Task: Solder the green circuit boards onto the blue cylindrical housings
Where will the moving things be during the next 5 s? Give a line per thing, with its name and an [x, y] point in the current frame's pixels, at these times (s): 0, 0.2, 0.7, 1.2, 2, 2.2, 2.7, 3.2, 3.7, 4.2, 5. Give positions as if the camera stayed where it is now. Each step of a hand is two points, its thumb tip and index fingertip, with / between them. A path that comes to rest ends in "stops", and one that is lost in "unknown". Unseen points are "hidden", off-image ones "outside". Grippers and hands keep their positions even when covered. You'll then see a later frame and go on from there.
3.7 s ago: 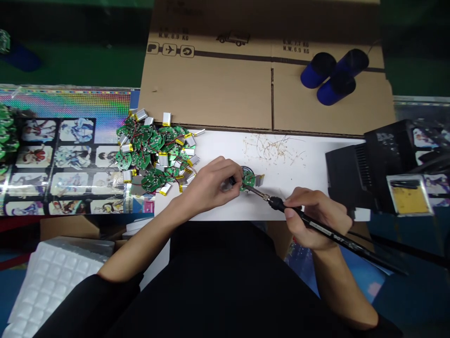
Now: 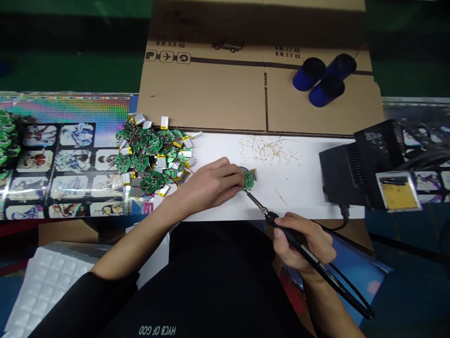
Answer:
black soldering iron: [292, 238] [292, 238] [287, 241] [286, 242] [311, 237] [314, 223] [313, 203] [312, 199] [313, 198] [319, 185] [303, 164]
blue cylindrical housing: [242, 178] [241, 178] [242, 178] [241, 179] [242, 179] [242, 179] [238, 180] [232, 181] stops
left hand: [244, 187]/[244, 189] [244, 187]/[244, 188] [243, 187]/[243, 188] [244, 187]/[243, 188] [243, 187]/[244, 189] [242, 186]/[243, 188] [239, 190]/[239, 186] [236, 190]/[234, 187] stops
right hand: [274, 225]/[275, 221] [274, 224]/[275, 220] [271, 226]/[269, 224] [272, 229]/[268, 227] [296, 227]/[300, 220] [298, 212]/[313, 205] [301, 194]/[307, 184] [301, 190]/[308, 182] [302, 190]/[307, 183] [300, 184]/[297, 176] [293, 172]/[287, 162]

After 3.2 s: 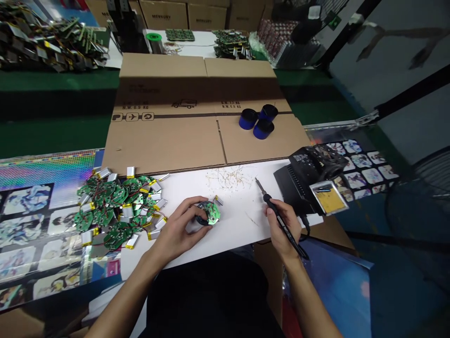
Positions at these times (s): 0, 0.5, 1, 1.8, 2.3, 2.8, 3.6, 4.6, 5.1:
black soldering iron: [278, 216] [277, 215] [275, 203] [260, 187] [273, 195] [267, 215] stops
blue cylindrical housing: [204, 215] [205, 214] [205, 213] [203, 215] [204, 215] [183, 209] hidden [29, 126] [29, 126]
round green circuit board with battery: [212, 213] [213, 213] [213, 213] [211, 214] [212, 213] [191, 205] hidden [0, 117] [0, 117]
blue cylindrical housing: [247, 119] [247, 119] [247, 119] [247, 119] [247, 119] [247, 119] [247, 119] [237, 134] [202, 210]
left hand: [207, 224]/[205, 220] [208, 223]/[205, 220] [208, 223]/[205, 220] [208, 224]/[205, 220] [207, 224]/[205, 220] [189, 219]/[183, 213] unknown
right hand: [267, 210]/[271, 201] [267, 210]/[269, 202] [262, 205]/[257, 199] [255, 195]/[247, 188] [259, 199]/[255, 196] [254, 216]/[250, 213] [252, 214]/[249, 210] stops

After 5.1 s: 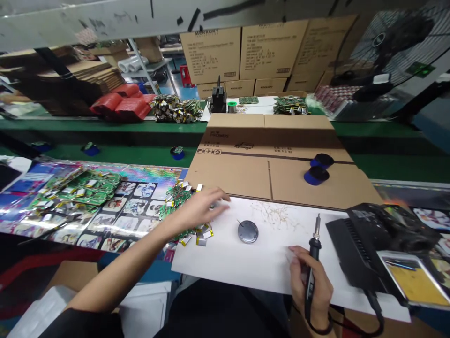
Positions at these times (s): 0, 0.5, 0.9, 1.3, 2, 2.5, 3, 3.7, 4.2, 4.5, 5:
black soldering iron: [312, 266] [313, 266] [314, 261] [272, 229] [285, 236] [282, 231] [289, 237] [279, 243] [268, 240] [265, 243] [269, 236]
round green circuit board with battery: hidden [196, 198] [199, 197] [244, 221] [251, 231] [253, 219] [258, 225] [256, 237] [249, 235] [248, 238] [247, 238]
left hand: [226, 208]/[228, 203] [201, 183]/[197, 182] [206, 179]/[196, 171] [240, 216]/[232, 207] [253, 227]/[252, 218] [259, 228]/[245, 221] [252, 223]/[243, 221] [243, 238]/[246, 220] [244, 232]/[243, 232] [246, 236]/[243, 230] [246, 239]/[244, 236]
right hand: [293, 258]/[294, 252] [293, 258]/[295, 253] [287, 254]/[292, 248] [249, 226]/[255, 223] [263, 235]/[267, 231] [249, 235]/[263, 227] [254, 238]/[272, 235] [259, 249]/[261, 240] [252, 246]/[251, 236] [251, 248]/[249, 240] [252, 238]/[253, 232]

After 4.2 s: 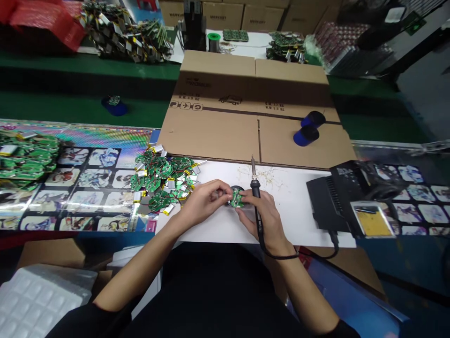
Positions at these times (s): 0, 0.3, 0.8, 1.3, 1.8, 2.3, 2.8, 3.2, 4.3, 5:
black soldering iron: [257, 202] [254, 205] [259, 198] [258, 196] [256, 198] [255, 201] [288, 210] [289, 225] [281, 232] [294, 215]
left hand: [232, 196]/[231, 197] [234, 201]/[230, 195] [234, 203]/[231, 200] [233, 202]/[231, 200] [234, 200]/[236, 201] [231, 200]/[231, 202] [232, 203]/[232, 206] stops
right hand: [240, 208]/[240, 200] [238, 211]/[238, 204] [240, 202]/[242, 196] [239, 201]/[243, 195] [240, 202]/[240, 197] [240, 205]/[239, 201] [288, 211]/[287, 195] [279, 215]/[281, 216] [267, 226]/[267, 224] [279, 212]/[280, 207]

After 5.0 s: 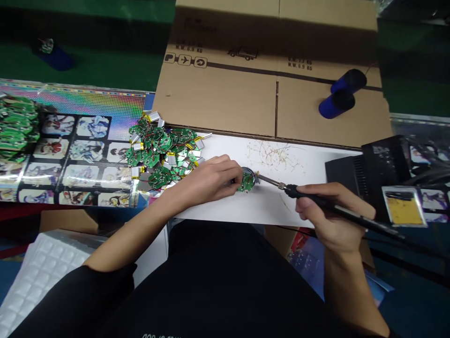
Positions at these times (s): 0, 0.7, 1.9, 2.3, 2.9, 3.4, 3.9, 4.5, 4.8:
black soldering iron: [316, 200] [302, 207] [304, 208] [316, 194] [300, 200] [272, 194] [271, 192] stops
right hand: [296, 195]/[299, 190] [280, 200]/[283, 199] [283, 197]/[285, 198] [304, 190]/[309, 183] [285, 191]/[276, 181] [251, 194]/[251, 181] [250, 193]/[250, 180] [249, 187]/[250, 177] [250, 191]/[248, 181]

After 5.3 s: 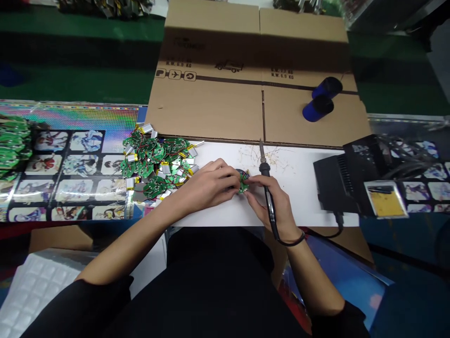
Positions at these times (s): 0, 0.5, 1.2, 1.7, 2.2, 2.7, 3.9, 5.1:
black soldering iron: [268, 191] [311, 210] [293, 233] [292, 233] [292, 233] [290, 235] [315, 219] [308, 212]
blue cylindrical housing: [240, 180] [240, 180] [240, 180] [240, 180] [240, 180] [239, 181] [239, 181] [222, 169]
round green circuit board with battery: [243, 182] [245, 182] [244, 182] [245, 182] [245, 182] [244, 182] [244, 183] [227, 171]
left hand: [239, 189]/[239, 191] [239, 187]/[239, 190] [239, 187]/[238, 190] [240, 187]/[238, 190] [240, 187]/[238, 190] [240, 187]/[238, 190] [238, 187]/[238, 192] [222, 182]/[215, 175]
right hand: [247, 192]/[249, 180] [303, 212]/[303, 196] [275, 222]/[276, 216] [274, 222]/[275, 216] [275, 221]/[275, 216] [275, 224]/[274, 222] [303, 207]/[308, 204] [298, 199]/[300, 194]

